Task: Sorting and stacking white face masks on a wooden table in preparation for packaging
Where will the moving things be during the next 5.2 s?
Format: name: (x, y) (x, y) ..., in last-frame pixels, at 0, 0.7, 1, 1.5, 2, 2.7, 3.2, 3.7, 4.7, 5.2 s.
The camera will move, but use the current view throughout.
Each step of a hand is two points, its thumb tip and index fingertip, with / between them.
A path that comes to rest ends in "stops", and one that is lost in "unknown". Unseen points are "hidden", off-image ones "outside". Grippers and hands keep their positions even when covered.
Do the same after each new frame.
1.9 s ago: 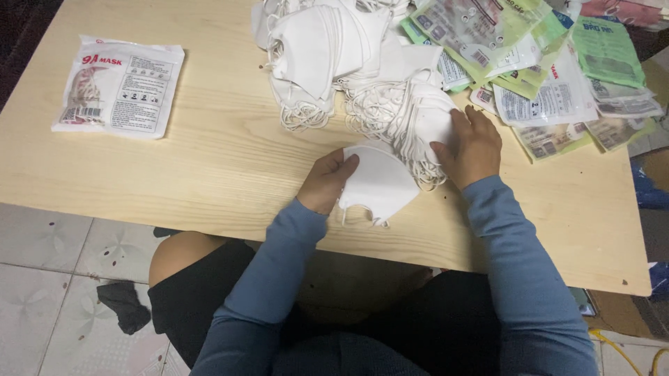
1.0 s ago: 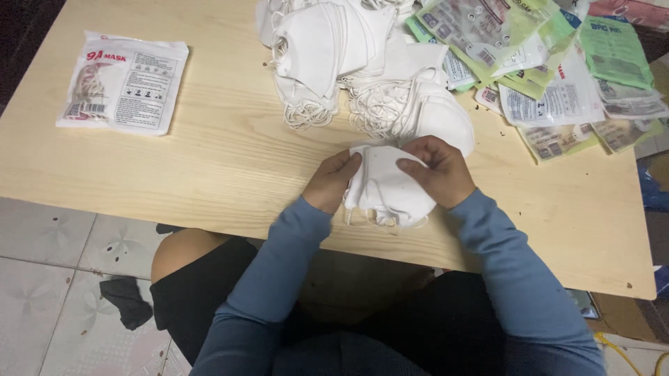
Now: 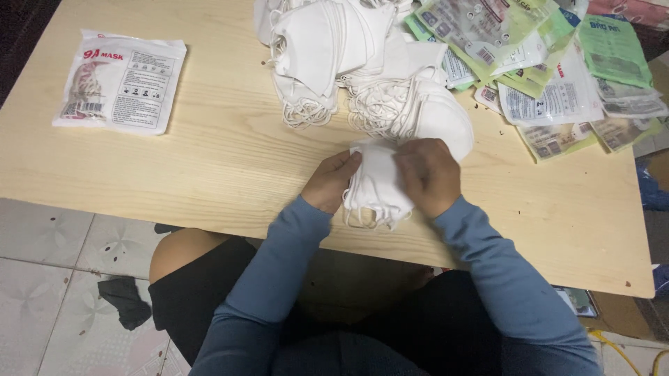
stack of white face masks: (376, 185) (383, 190) (386, 186) (379, 183) (373, 185) (384, 186) (374, 258) (372, 179) (293, 125) (307, 130)
white face mask: hidden hidden (440, 126) (438, 128) (421, 164) (388, 185) hidden hidden hidden hidden
white face mask: hidden hidden hidden hidden hidden hidden (436, 133) (435, 151) hidden hidden
left hand: (362, 151)/(370, 150) (371, 159)/(375, 156) (364, 153)/(369, 152) (361, 153)/(363, 150) (364, 152)/(364, 149) (366, 158)/(371, 154) (366, 222)/(386, 218) (359, 149)/(363, 145) (302, 132)/(318, 122) (299, 141)/(316, 131)
right hand: (401, 157)/(399, 157) (393, 166)/(395, 161) (444, 141)/(462, 114) (448, 138)/(462, 122) (441, 135)/(446, 129) (434, 139)/(434, 134) (439, 146)/(464, 113) (454, 135)/(461, 127) (363, 182)/(374, 159) (386, 170)/(383, 155)

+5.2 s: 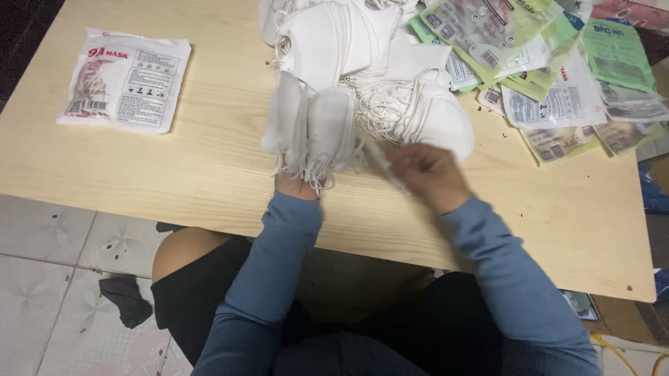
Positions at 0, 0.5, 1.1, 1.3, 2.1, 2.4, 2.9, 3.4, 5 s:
stack of white face masks: (311, 129) (363, 166) (380, 180) (378, 179) (385, 188) (366, 153) (379, 181) (379, 179) (397, 175)
white face mask: (385, 165) (447, 151) (449, 152) (463, 138) (397, 189) (371, 148) (384, 174) (386, 170) (398, 162)
left hand: (303, 140)/(321, 131) (340, 143)/(343, 133) (359, 155)/(362, 143) (360, 152)/(358, 141) (370, 161)/(375, 156) (339, 132)/(350, 121) (358, 154)/(361, 149) (356, 153)/(361, 148) (376, 151)/(383, 138)
right hand: (390, 170)/(388, 155) (458, 138)/(465, 125) (452, 151)/(468, 130) (488, 123)/(491, 120) (400, 160)/(401, 160) (428, 172)/(425, 178) (440, 148)/(469, 118) (435, 149)/(467, 111) unknown

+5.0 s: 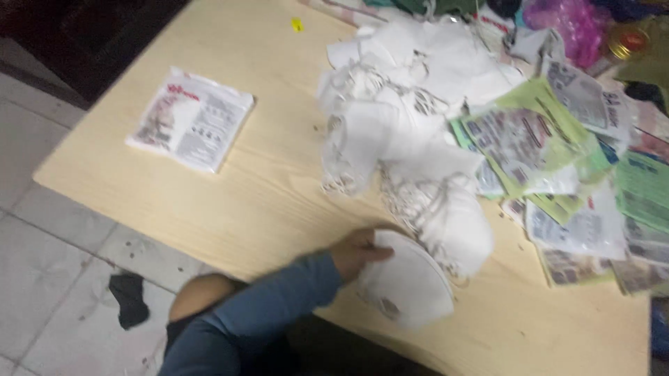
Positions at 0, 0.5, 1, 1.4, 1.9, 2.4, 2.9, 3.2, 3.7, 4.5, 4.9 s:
stack of white face masks: (406, 280) (375, 273) (376, 270) (372, 275) (391, 264) (386, 251) (390, 260) (390, 258) (375, 257) (374, 261) (380, 267)
white face mask: (408, 280) (375, 274) (380, 269) (377, 274) (395, 263) (391, 251) (394, 259) (394, 258) hidden hidden hidden
white face mask: hidden hidden hidden hidden (460, 224) (460, 224) (460, 224) (463, 227) (415, 263) (413, 259) (394, 263)
left hand: (392, 252)/(403, 237) (364, 244)/(373, 242) (361, 251)/(370, 234) (359, 249)/(359, 214) (385, 244)/(393, 237) (377, 231)/(385, 225) (383, 240)/(390, 232) (380, 238)/(389, 234) (379, 221)/(388, 229) (369, 227)/(379, 232) (380, 231)/(388, 243)

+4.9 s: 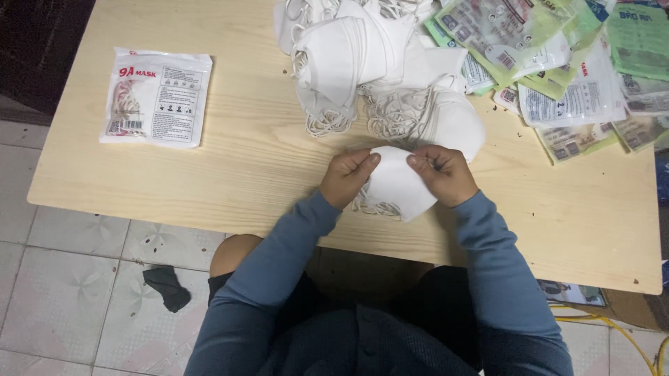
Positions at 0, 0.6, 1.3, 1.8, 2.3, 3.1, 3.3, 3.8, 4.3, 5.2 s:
white face mask: hidden (454, 126) (450, 148) (394, 175) (401, 174) (393, 173) (391, 173) hidden hidden hidden
white face mask: hidden hidden hidden hidden (451, 117) (455, 138) (457, 151) (396, 176) (402, 177) hidden
white face mask: hidden hidden hidden hidden hidden hidden hidden hidden (452, 123) (419, 170)
left hand: (376, 151)/(388, 161) (371, 145)/(378, 151) (363, 148)/(373, 148) (363, 146)/(379, 151) (366, 148)/(378, 146) (365, 150)/(372, 154) (365, 151)/(366, 164) (366, 149)/(378, 153) (371, 151)/(381, 150) (362, 151)/(372, 150)
right hand: (411, 158)/(409, 161) (449, 141)/(483, 111) (461, 149)/(474, 136) (400, 176)/(407, 163) (449, 131)/(461, 129) (476, 129)/(487, 127) (475, 136)/(482, 133) (408, 159)/(416, 156) (442, 139)/(475, 107) (429, 152)/(437, 144)

